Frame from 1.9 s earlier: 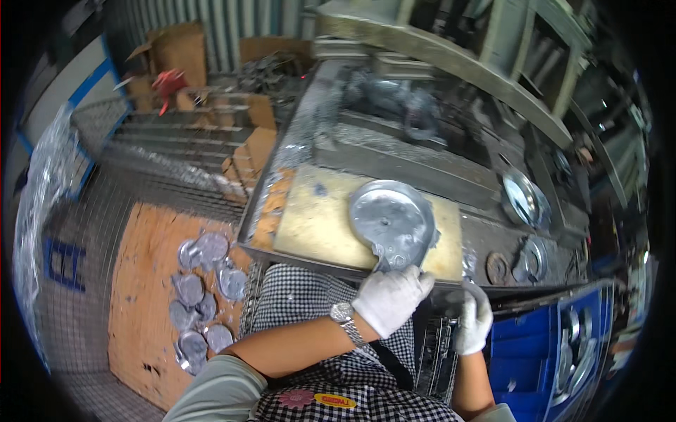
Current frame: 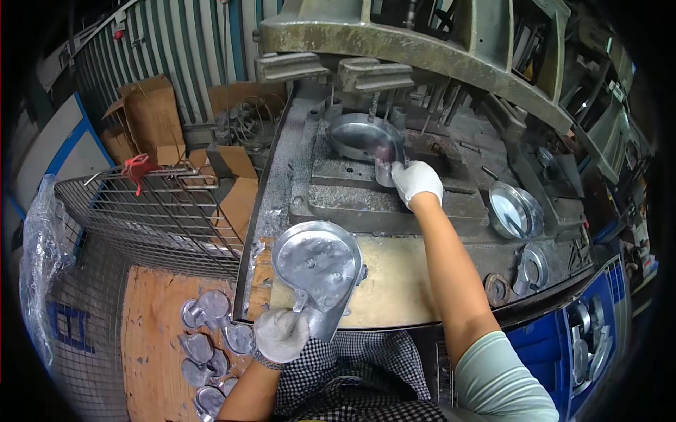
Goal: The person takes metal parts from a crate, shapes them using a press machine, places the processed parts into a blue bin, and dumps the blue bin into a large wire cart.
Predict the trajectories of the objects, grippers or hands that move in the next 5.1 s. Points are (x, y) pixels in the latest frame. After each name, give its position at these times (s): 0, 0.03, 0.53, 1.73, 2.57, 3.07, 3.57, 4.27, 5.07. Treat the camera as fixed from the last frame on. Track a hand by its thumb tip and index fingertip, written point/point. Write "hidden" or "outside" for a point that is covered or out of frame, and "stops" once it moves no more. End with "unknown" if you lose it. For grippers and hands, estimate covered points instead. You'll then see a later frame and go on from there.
silver cast metal housing: hidden hidden hidden hidden hidden hidden hidden (363, 309) (409, 280)
silver cast metal housing: hidden hidden hidden hidden (262, 414) (263, 413) (247, 372) (365, 313) (406, 286)
left hand: (300, 314)/(292, 325) (300, 315)/(293, 325) (302, 314)/(294, 324) (314, 354)/(312, 349) outside (261, 418)/(270, 419) (241, 375)/(235, 381) (326, 349)/(333, 341) (385, 157)/(363, 161)
right hand: (400, 163)/(408, 174) (400, 163)/(409, 174) (397, 169)/(408, 175) (594, 317)/(591, 304) unknown

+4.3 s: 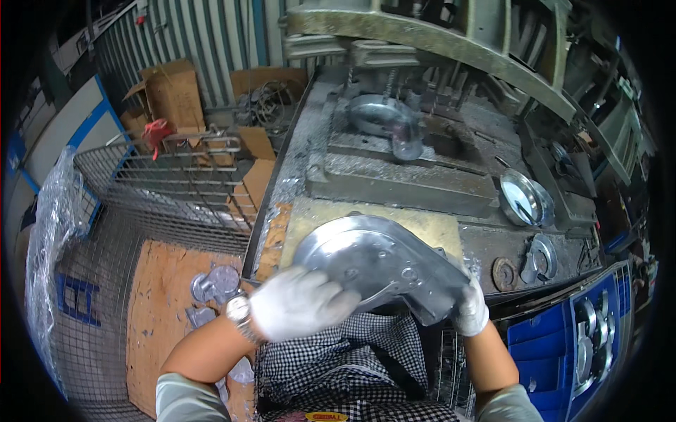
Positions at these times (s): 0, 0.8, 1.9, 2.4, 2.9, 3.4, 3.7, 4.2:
silver cast metal housing: (382, 118) (385, 114) (316, 223) (316, 225) (358, 231) (628, 319) (613, 325) (609, 308)
silver cast metal housing: (370, 262) (417, 248) (381, 117) stops
silver cast metal housing: (372, 270) (414, 256) (426, 254) stops
left hand: (330, 306)/(338, 299) (398, 132)/(378, 136) (302, 269)/(292, 277) (300, 266)/(293, 273) (329, 289)/(323, 290) (337, 281)/(334, 278) (292, 244)/(292, 239) (308, 245)/(295, 238)
right hand: (465, 289)/(433, 252) (456, 285)/(475, 292) (414, 145)/(422, 157) (409, 150)/(422, 155) (424, 212)/(424, 190) unknown

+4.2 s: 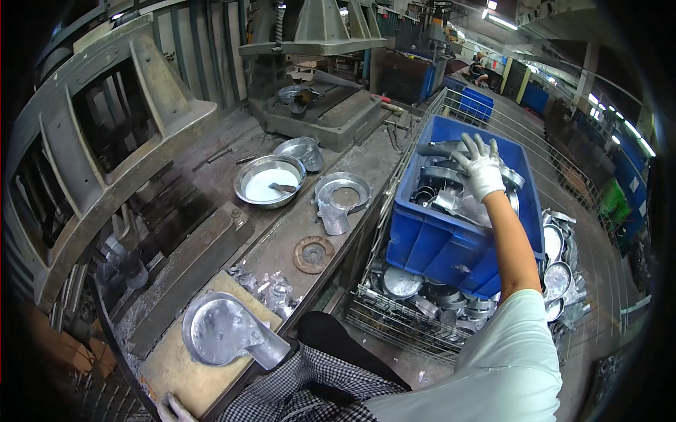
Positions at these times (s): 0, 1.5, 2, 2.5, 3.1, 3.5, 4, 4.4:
silver cast metal housing: (119, 262) (119, 262) (113, 261) (177, 365) (175, 364) (173, 365) (433, 128) hidden
silver cast metal housing: (221, 329) (222, 325) (244, 302) (130, 263) (117, 261) stops
left hand: (170, 396)/(164, 396) (172, 393)/(170, 392) (120, 274)/(122, 282) (201, 402)/(205, 412) (204, 402)/(206, 417) (198, 403)/(203, 413) (279, 409)/(264, 402) outside
right hand: (462, 177)/(457, 152) (285, 317)/(292, 325) (321, 295)/(318, 307) (164, 256)/(179, 262) (146, 263)/(163, 256) (152, 276)/(182, 258) (471, 140)/(465, 134) (489, 132)/(492, 129)

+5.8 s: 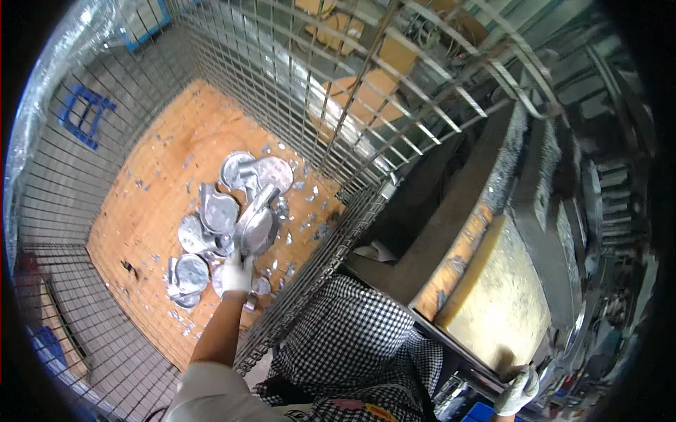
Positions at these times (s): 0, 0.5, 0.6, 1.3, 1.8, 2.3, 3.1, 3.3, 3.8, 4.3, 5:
silver cast metal housing: (592, 203) (592, 203) (592, 203) (599, 210) (507, 289) (513, 290) (527, 376) outside hidden hidden hidden
silver cast metal housing: (257, 225) (453, 361) (486, 358) (517, 344) (583, 206) (585, 195) (586, 197) (586, 197) (586, 197) hidden hidden
left hand: (249, 258)/(241, 255) (382, 399)/(407, 394) (442, 388)/(471, 376) (595, 233)/(582, 219) (457, 318)/(447, 326) (459, 330)/(448, 340) (472, 409)/(489, 399) (489, 396)/(495, 391) (450, 368)/(452, 362) (257, 229)/(263, 236) (278, 182)/(273, 184)
right hand: (530, 368)/(515, 377) (520, 355)/(515, 342) (521, 370)/(514, 365) (513, 387)/(499, 383) (588, 259)/(571, 261) (583, 243)/(573, 257) (538, 383)/(537, 364) outside (548, 408)/(556, 400) (500, 368)/(507, 353) (479, 348)/(491, 332)

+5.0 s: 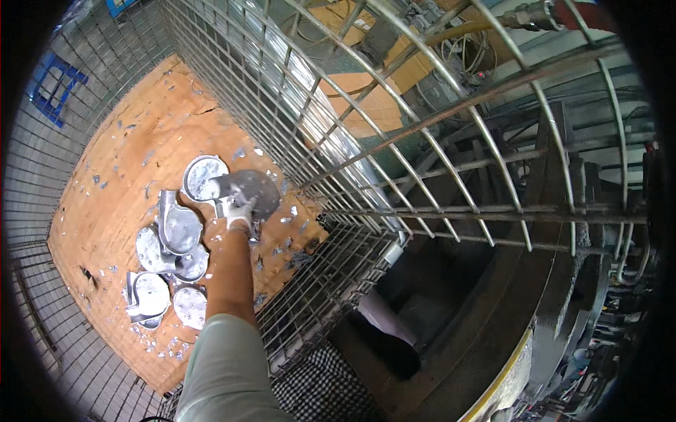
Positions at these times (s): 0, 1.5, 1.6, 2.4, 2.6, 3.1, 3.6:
silver cast metal housing: hidden (593, 280) (594, 277) (503, 382) (505, 383) (492, 405) hidden
silver cast metal housing: (251, 195) outside outside (600, 289) stops
left hand: (251, 195)/(245, 194) (588, 326)/(584, 307) (590, 323)/(586, 305) outside outside outside outside
right hand: outside/(478, 413) outside outside (580, 322)/(563, 325) (577, 325)/(563, 329) (509, 411)/(504, 387) outside

